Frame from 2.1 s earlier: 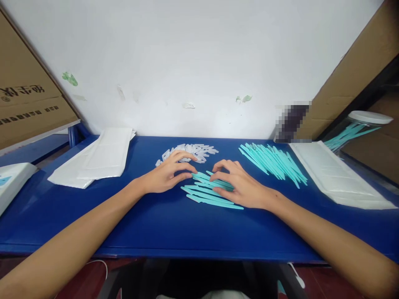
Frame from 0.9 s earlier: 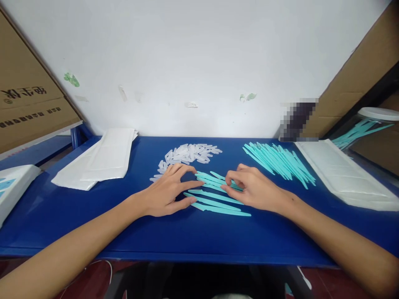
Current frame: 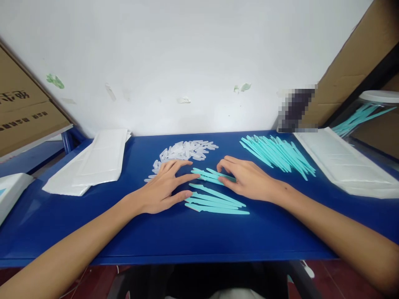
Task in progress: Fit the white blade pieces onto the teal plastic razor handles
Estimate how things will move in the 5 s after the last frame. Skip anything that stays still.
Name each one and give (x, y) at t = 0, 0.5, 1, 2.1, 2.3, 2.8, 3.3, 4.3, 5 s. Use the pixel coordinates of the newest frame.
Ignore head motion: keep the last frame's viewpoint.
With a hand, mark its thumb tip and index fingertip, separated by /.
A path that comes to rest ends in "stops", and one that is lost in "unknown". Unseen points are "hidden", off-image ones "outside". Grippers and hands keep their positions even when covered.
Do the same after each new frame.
teal razor handle: hidden hidden hidden (223, 177) (230, 181) (229, 165) (223, 165) (216, 172) (222, 172)
white blade piece: hidden hidden hidden hidden hidden (165, 188) (177, 183) (195, 174) (206, 172)
left hand: (191, 193)/(202, 177) (197, 194)/(203, 179) (194, 194)/(203, 176) (191, 186)/(200, 170) (173, 183)/(170, 178) (165, 189)/(160, 190) (172, 184)/(184, 179) (195, 180)/(191, 177) (155, 180)/(153, 179)
right hand: (221, 178)/(222, 176) (221, 179)/(221, 175) (219, 180)/(219, 177) (220, 177)/(224, 176) (225, 177)/(232, 182) (226, 164)/(229, 167) (224, 167)/(216, 165) (212, 176)/(207, 171) (219, 172)/(219, 169)

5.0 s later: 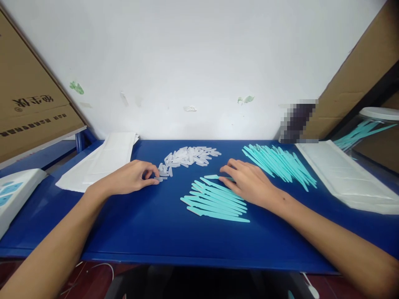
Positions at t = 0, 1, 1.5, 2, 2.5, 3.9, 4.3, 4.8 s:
teal razor handle: (222, 189) (226, 167) (220, 177) (227, 177) hidden hidden hidden hidden
teal razor handle: (220, 193) (220, 193) (220, 193) (220, 193) (219, 191) (216, 178) (223, 181) (224, 180)
white blade piece: (161, 179) (201, 165) (201, 177) (210, 176) hidden hidden hidden hidden
white blade piece: hidden hidden hidden (161, 180) (182, 187) (194, 174) (207, 181) (210, 182)
left hand: (160, 182)/(158, 181) (199, 166)/(200, 164) (202, 180)/(208, 176) (162, 184)/(155, 184) (181, 188)/(181, 188) (195, 176)/(191, 174) (202, 182)/(204, 176) (186, 176)/(191, 170)
right hand: (222, 178)/(221, 175) (230, 169)/(224, 168) (223, 177)/(220, 179) (226, 178)/(224, 176) (222, 192)/(222, 190) (223, 181)/(224, 183) (222, 182)/(222, 185) (224, 189)/(225, 187)

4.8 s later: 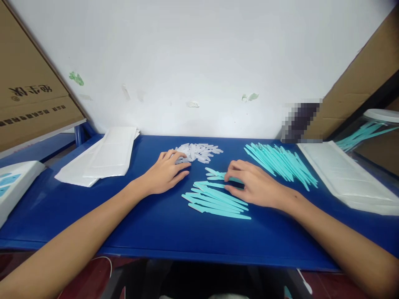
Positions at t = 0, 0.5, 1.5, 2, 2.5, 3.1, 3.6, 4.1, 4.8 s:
teal razor handle: (219, 185) (221, 181) (217, 171) (225, 174) hidden hidden hidden hidden hidden
teal razor handle: hidden (221, 194) (221, 194) (221, 194) (219, 185) (224, 174) (220, 171) (223, 178) hidden
teal razor handle: hidden (220, 197) (220, 197) (220, 197) (220, 197) (220, 197) (220, 197) (220, 197) (219, 188)
white blade piece: hidden (191, 173) (194, 168) (211, 170) hidden hidden hidden hidden hidden
white blade piece: hidden hidden hidden hidden hidden (194, 171) (195, 168) (202, 175) hidden
left hand: (187, 173)/(192, 166) (190, 174)/(193, 174) (191, 169)/(188, 163) (197, 173)/(200, 166) (187, 170)/(192, 166) (192, 171)/(195, 172) (192, 163)/(197, 168) (199, 169)/(203, 169) (188, 174)/(193, 170)
right hand: (226, 186)/(226, 184) (230, 183)/(234, 189) (233, 171)/(230, 174) (225, 186)/(227, 188) (223, 196)/(227, 197) (230, 178)/(230, 180) (230, 173)/(228, 175) (225, 178)/(219, 178) (226, 189)/(227, 190)

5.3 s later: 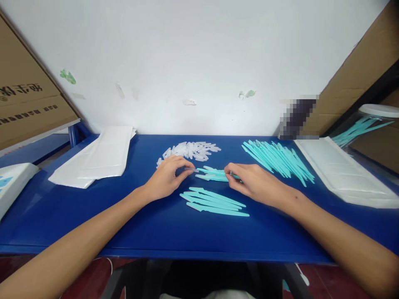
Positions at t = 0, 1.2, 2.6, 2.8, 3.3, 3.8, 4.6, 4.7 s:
teal razor handle: (217, 197) (217, 197) (223, 156) (221, 163) (220, 171) (220, 171) (228, 171) (228, 171)
white blade piece: hidden hidden (193, 161) (195, 161) (198, 164) (198, 164) (212, 162) (212, 162)
left hand: (193, 170)/(195, 171) (181, 163)/(184, 159) (194, 161)/(191, 161) (195, 164)/(191, 162) (196, 165)/(193, 162) (196, 166)/(194, 164) (183, 166)/(188, 165) (186, 169)/(193, 167)
right hand: (229, 178)/(230, 181) (219, 189)/(229, 191) (227, 168)/(219, 161) (227, 169)/(217, 160) (227, 172)/(215, 167) (226, 174)/(215, 169) (218, 203)/(222, 199) (220, 205)/(222, 202)

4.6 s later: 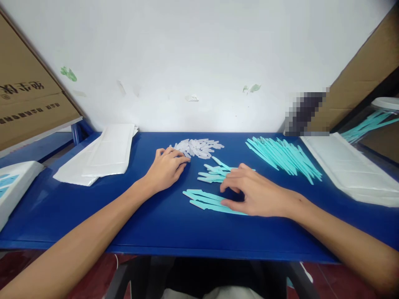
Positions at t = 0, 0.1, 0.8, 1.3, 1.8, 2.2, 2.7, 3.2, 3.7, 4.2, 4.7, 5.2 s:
teal razor handle: (214, 197) (214, 195) (216, 173) (218, 160) (224, 154) (223, 157) (224, 156) (219, 168) (222, 172) hidden hidden hidden
teal razor handle: (211, 201) (211, 201) (211, 201) (211, 201) (211, 201) (211, 201) (211, 201) (211, 201) (217, 188) (217, 164) (222, 165) (224, 168)
white blade piece: hidden (192, 166) (196, 163) (195, 159) (196, 153) (197, 156) (196, 154) (199, 167) hidden hidden hidden hidden
white blade piece: hidden hidden hidden hidden hidden hidden hidden hidden (188, 167) (194, 170) (197, 165) hidden
left hand: (185, 163)/(191, 162) (189, 167)/(196, 164) (190, 164)/(192, 164) (191, 160)/(193, 160) (190, 157)/(193, 156) (190, 157)/(193, 156) (189, 155)/(192, 154) (193, 162)/(197, 158) (185, 166)/(188, 168) (189, 168)/(191, 170) (190, 166)/(191, 167) (188, 163)/(194, 155)
right hand: (222, 200)/(225, 197) (223, 203)/(226, 200) (231, 171)/(230, 173) (237, 165)/(233, 163) (241, 159)/(238, 158) (239, 161)/(236, 159) (239, 159)/(237, 159) (233, 168)/(232, 170) (227, 192)/(229, 192) (234, 168)/(231, 170) (235, 167)/(234, 170) (235, 167)/(236, 171)

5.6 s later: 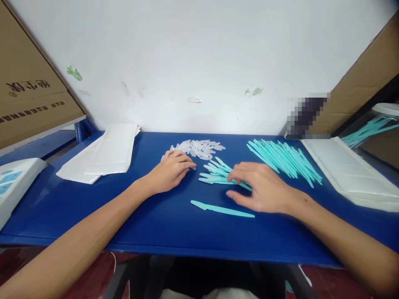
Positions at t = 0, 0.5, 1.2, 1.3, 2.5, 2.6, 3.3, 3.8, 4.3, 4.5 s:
white padded envelope: (116, 149) (116, 149) (116, 149) (116, 149) (119, 147) (119, 147) (120, 130) (121, 120) (165, 139) (165, 139)
teal razor handle: (223, 210) (222, 183) (224, 172) (226, 174) hidden hidden hidden hidden hidden hidden
white blade piece: (193, 168) (194, 169) (203, 170) (207, 173) hidden hidden hidden hidden hidden hidden
bunch of capped teal razors: hidden hidden hidden hidden (217, 183) (217, 183) (239, 146) (232, 148) (208, 180) (203, 173)
left hand: (189, 168)/(197, 169) (190, 170)/(195, 169) (202, 172)/(203, 170) (204, 175)/(206, 173) (137, 142)/(119, 133) (138, 144)/(120, 133) (138, 140)/(117, 111) (118, 116)/(127, 112) (160, 137)/(152, 128) (163, 136)/(161, 131)
right hand: (227, 194)/(230, 187) (229, 185)/(228, 188) (229, 174)/(223, 171) (226, 176)/(221, 175) (226, 190)/(225, 181) (226, 190)/(224, 181) (226, 149)/(233, 158) (223, 154)/(231, 164) (215, 179)/(217, 182) (219, 176)/(217, 177)

